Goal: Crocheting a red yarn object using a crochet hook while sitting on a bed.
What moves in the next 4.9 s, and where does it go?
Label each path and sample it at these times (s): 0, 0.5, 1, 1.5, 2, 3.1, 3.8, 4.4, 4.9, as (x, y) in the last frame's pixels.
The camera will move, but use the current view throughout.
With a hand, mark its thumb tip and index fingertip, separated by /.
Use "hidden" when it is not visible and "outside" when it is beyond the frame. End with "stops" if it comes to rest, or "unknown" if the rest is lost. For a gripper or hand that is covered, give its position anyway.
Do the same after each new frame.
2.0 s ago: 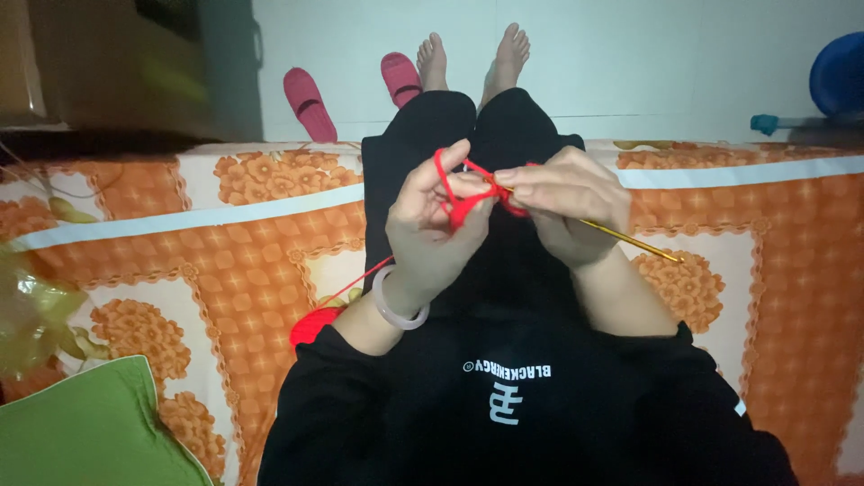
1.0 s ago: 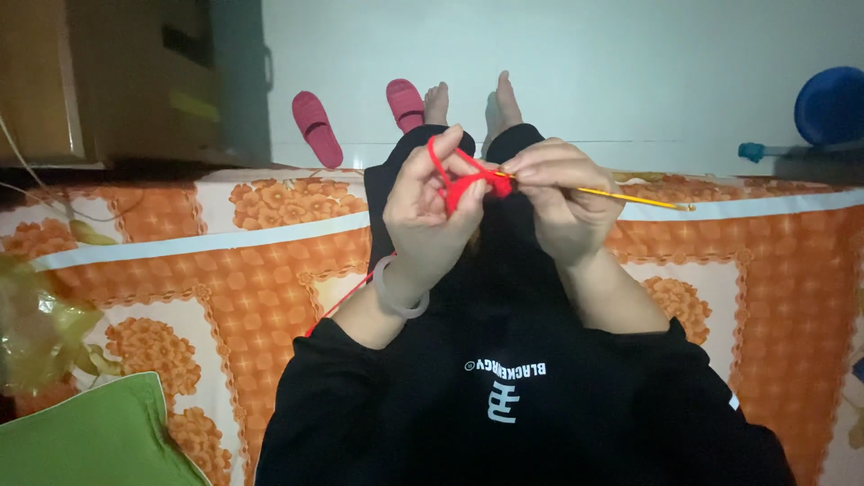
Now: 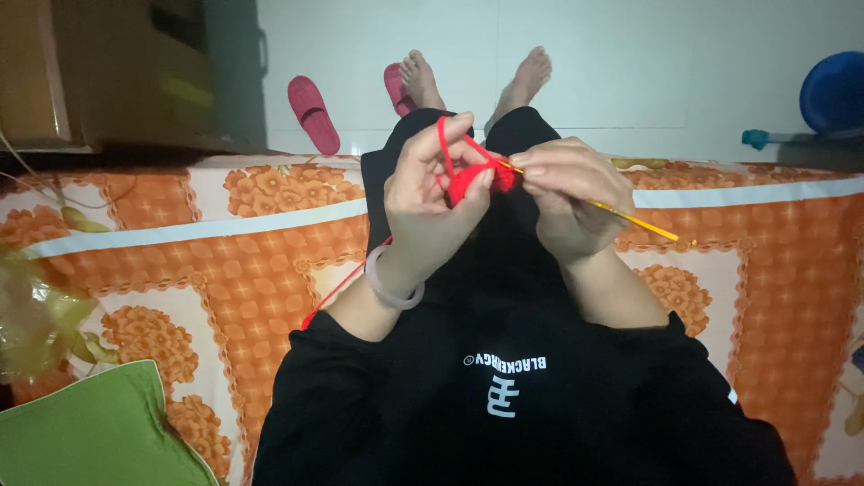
gold crochet hook: (591, 203) (609, 173) (581, 134) (563, 138) (575, 122) (606, 128) (596, 177) (589, 211) (579, 206)
red crochet piece: (481, 181) (484, 191) (496, 197) (515, 195) (550, 188) (530, 197) (510, 195) (488, 191) (497, 195)
left hand: (492, 173)/(464, 117) (490, 180)/(469, 121) (497, 176)/(480, 120) (503, 174)/(489, 116) (462, 212)/(471, 218) (522, 199)/(464, 96) (507, 181)/(454, 111) (512, 182)/(481, 131) (506, 186)/(452, 103)
right hand: (518, 173)/(527, 176) (536, 165)/(534, 164) (534, 154)/(531, 153) (534, 151)/(530, 148) (583, 132)/(574, 133) (561, 153)/(561, 153) (542, 168)/(542, 166) (516, 178)/(527, 181) (520, 178)/(527, 178)

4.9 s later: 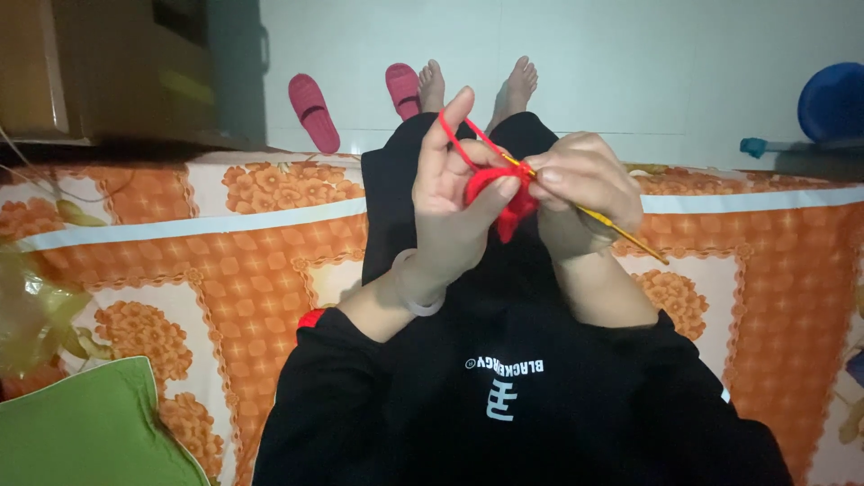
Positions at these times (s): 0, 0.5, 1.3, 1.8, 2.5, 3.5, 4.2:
gold crochet hook: (585, 208) (578, 205) (601, 176) (616, 180) (598, 145) (597, 135) (619, 141)
red crochet piece: (502, 196) (493, 187) (494, 193) (484, 200) (490, 192) (505, 195) (492, 183)
left hand: (512, 187)/(459, 102) (519, 173)/(441, 107) (504, 180)/(457, 91) (498, 188)/(480, 98) (506, 193)/(498, 106) (495, 173)/(478, 111) (490, 175)/(469, 109)
right hand: (526, 179)/(533, 180) (518, 169)/(525, 166) (544, 173)/(541, 170) (551, 176)/(546, 180) (547, 164)/(549, 166) (562, 141)/(556, 145) (557, 153)/(549, 157)

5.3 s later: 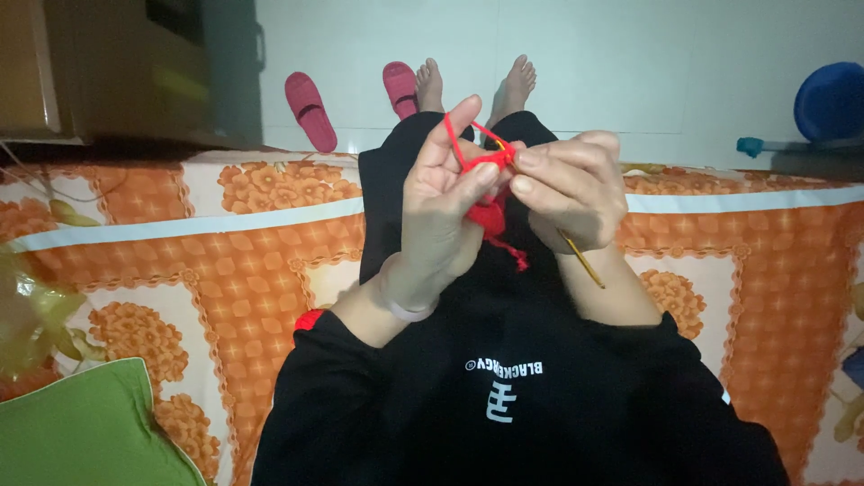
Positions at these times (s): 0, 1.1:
gold crochet hook: (551, 216) (597, 193)
red crochet piece: (489, 196) (485, 177)
right hand: (518, 182)/(505, 184) (547, 179)/(537, 178)

